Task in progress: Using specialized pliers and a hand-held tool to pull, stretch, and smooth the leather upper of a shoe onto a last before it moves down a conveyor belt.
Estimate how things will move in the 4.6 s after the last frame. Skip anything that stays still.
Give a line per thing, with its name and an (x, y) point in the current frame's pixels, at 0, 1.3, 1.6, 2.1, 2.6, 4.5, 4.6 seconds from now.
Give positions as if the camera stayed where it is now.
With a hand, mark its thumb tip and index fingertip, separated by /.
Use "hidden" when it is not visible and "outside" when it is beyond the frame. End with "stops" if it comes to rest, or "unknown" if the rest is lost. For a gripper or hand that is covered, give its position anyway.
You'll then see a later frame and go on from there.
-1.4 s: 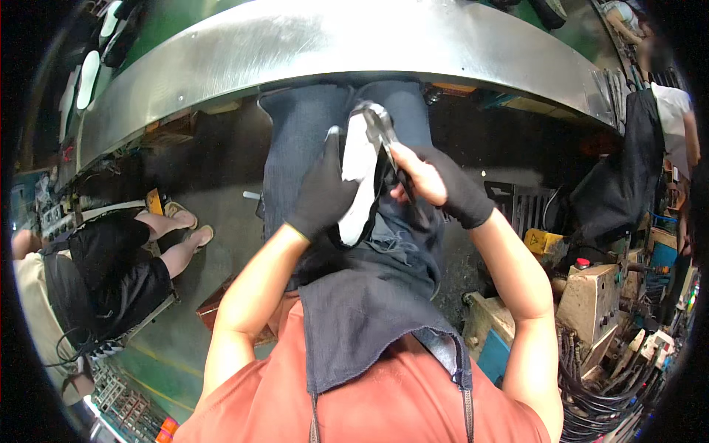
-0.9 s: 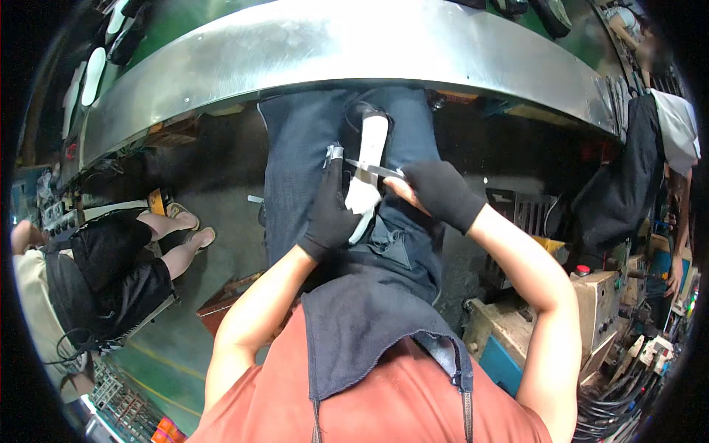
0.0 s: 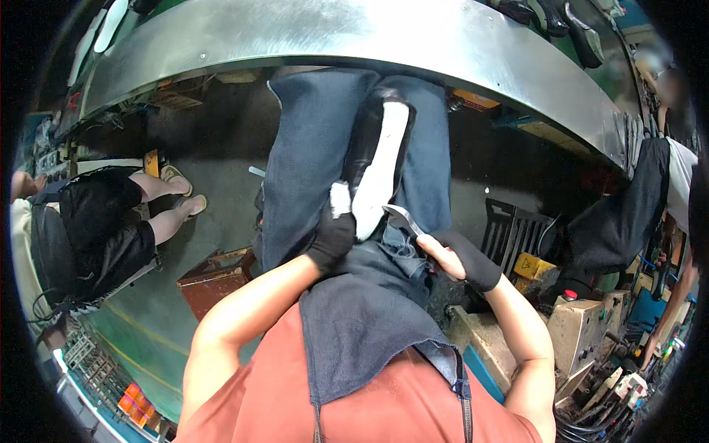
metal lasting pliers: (414, 227) (405, 228) (450, 231) (419, 218) (415, 207) (442, 179) (434, 175)
black leather shoe on a last: (379, 164) (378, 166) (317, 171) (407, 176) (391, 160) stops
left hand: (346, 187)/(366, 182) (367, 235)/(352, 191) (324, 154)/(308, 96) (375, 238)/(365, 193) (379, 194)/(354, 157) (395, 149)/(395, 137) (390, 158)/(390, 142)
right hand: (419, 236)/(422, 256) (407, 243)/(422, 236) (454, 253)/(462, 254) (430, 234)/(441, 235) (426, 222)/(440, 215) (447, 216)/(451, 227) (440, 212)/(445, 219)

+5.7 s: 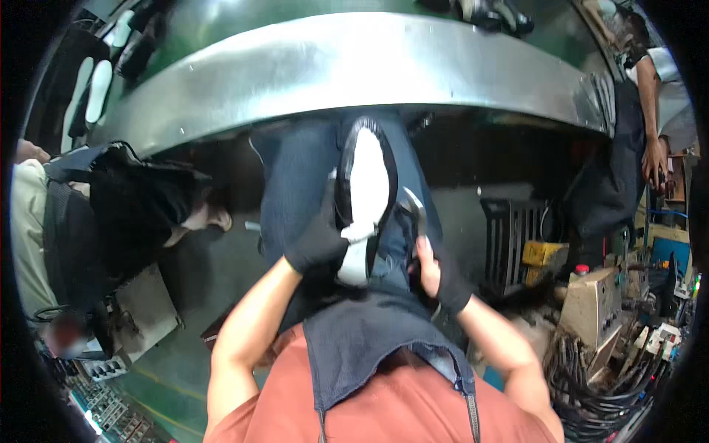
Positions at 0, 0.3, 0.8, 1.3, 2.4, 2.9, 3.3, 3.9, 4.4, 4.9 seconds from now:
metal lasting pliers: (419, 221) (410, 227) (389, 185) (387, 194) (414, 232) (421, 212) (399, 209) (396, 206) (396, 208) (404, 207)
black leather shoe on a last: (363, 199) (343, 155) outside stops
left hand: (367, 225)/(334, 165) (349, 154)/(342, 130) (361, 82)/(369, 82) (271, 144)/(266, 149) (357, 209)/(314, 174) (351, 205)/(317, 173) (339, 214)/(302, 185) (332, 202)/(297, 174) stops
right hand: (415, 239)/(410, 259) (412, 233)/(403, 256) (393, 192)/(387, 218) (389, 203)/(385, 228) (418, 229)/(413, 253) (424, 213)/(413, 235) (407, 202)/(401, 226) (403, 197)/(398, 230) (404, 200)/(397, 232) (413, 200)/(402, 225)

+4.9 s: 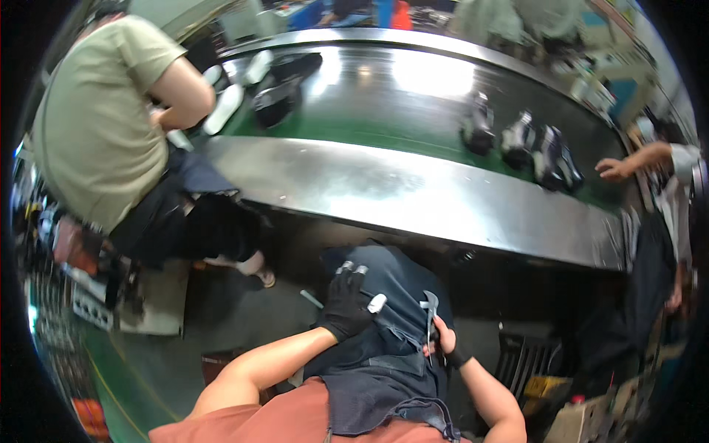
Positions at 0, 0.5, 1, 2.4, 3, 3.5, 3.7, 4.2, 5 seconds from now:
metal lasting pliers: (430, 319) (435, 320) (444, 310) (432, 320) (427, 310) (426, 309) (428, 309) (433, 309) (434, 308)
left hand: (379, 297)/(359, 268) (375, 304)/(387, 289) (385, 284)/(398, 267) (374, 299)/(388, 286) (369, 286)/(383, 271) stops
right hand: (439, 315)/(424, 333) (444, 317)/(431, 334) (451, 305)/(441, 325) (438, 316)/(423, 337) (435, 304)/(421, 325) (433, 307)/(422, 325) (434, 307)/(423, 323) (439, 306)/(430, 321) (441, 305)/(432, 326)

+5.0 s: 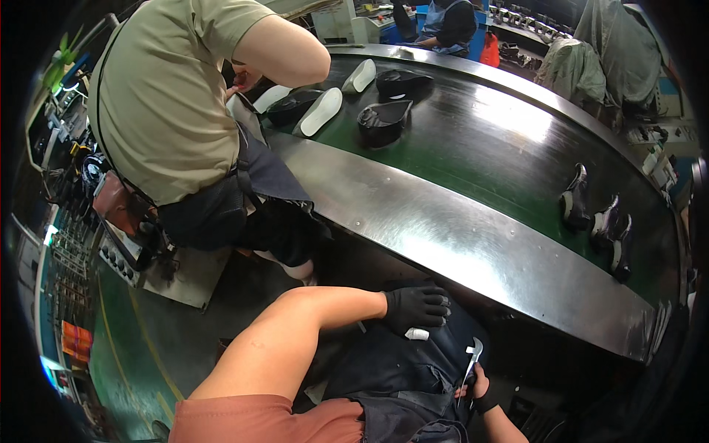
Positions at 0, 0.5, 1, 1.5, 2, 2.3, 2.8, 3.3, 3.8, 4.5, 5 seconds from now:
black leather shoe on a last: (244, 114) (244, 114) (244, 114) (244, 114) (244, 114) (244, 114) (244, 114) (244, 114) (244, 114) (244, 114) (498, 168)
right hand: (479, 363)/(464, 379) (479, 363)/(463, 378) (480, 364)/(463, 379) (477, 365)/(464, 376) (476, 364)/(459, 377) (475, 365)/(459, 376) (475, 363)/(452, 381) (474, 361)/(451, 383) (471, 365)/(448, 385) (471, 368)/(450, 384) (478, 364)/(455, 378)

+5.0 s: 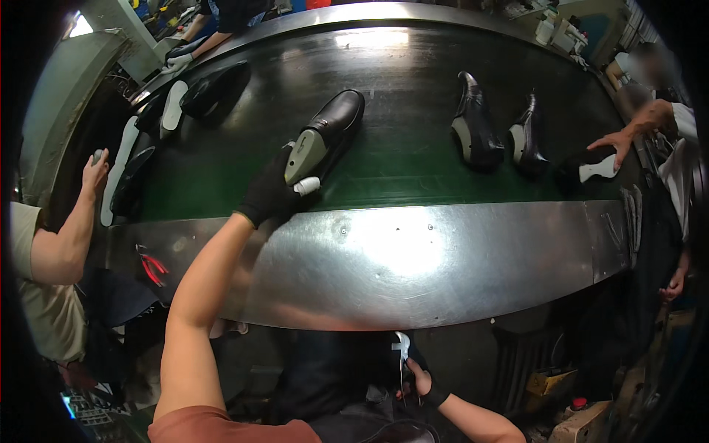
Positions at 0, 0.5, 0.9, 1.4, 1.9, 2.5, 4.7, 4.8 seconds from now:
metal lasting pliers: (403, 358) (398, 362) (405, 354) (404, 419) (365, 423) (370, 414) hidden hidden
black leather shoe on a last: (323, 135) (293, 113) (301, 155) (333, 366) (356, 363) (360, 360) (395, 429) (397, 429)
left hand: (312, 180)/(292, 145) (291, 145)/(262, 127) (257, 206)/(267, 185) (292, 415)/(280, 372) (330, 394)/(334, 375) (311, 383)/(356, 380) outside/(323, 438) outside/(329, 440)
right hand: (411, 359)/(395, 379) (407, 364)/(394, 391) (413, 357)/(399, 374) (409, 429)/(391, 435) (365, 441)/(359, 439) (390, 415)/(359, 429) outside outside

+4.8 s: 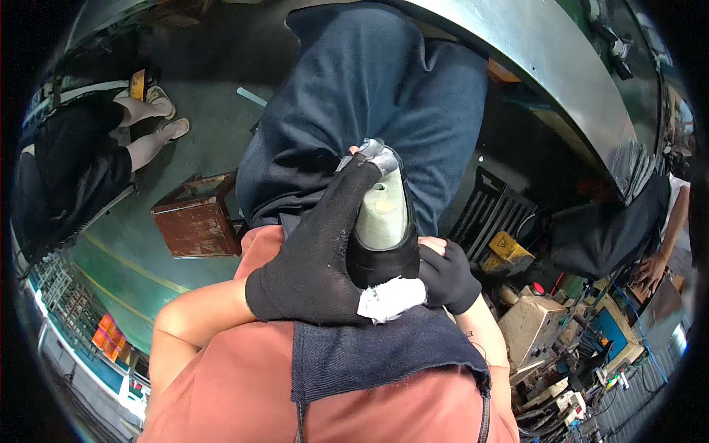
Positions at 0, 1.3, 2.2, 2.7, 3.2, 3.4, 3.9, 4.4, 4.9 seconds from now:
metal lasting pliers: hidden (469, 195) (455, 90) (476, 93) (424, 121) (439, 134) (429, 138) (405, 165) (411, 160)
black leather shoe on a last: (383, 225) (435, 132) (404, 108) (405, 113) (410, 107) (404, 104) stops
left hand: (403, 295)/(394, 166) (377, 139)/(405, 117) (406, 100)/(388, 62) (378, 126)/(368, 86) (388, 101)/(387, 72) (388, 72)/(382, 66) (385, 151)/(375, 93) (361, 162)/(350, 114) (382, 171)/(375, 136)
right hand: (394, 297)/(416, 265) (442, 216)/(437, 200) (472, 82)/(437, 98) (486, 96)/(465, 120) (430, 133)/(449, 141) (445, 137)/(453, 165) (437, 162)/(443, 162) (418, 183)/(429, 189) (421, 176)/(439, 167)

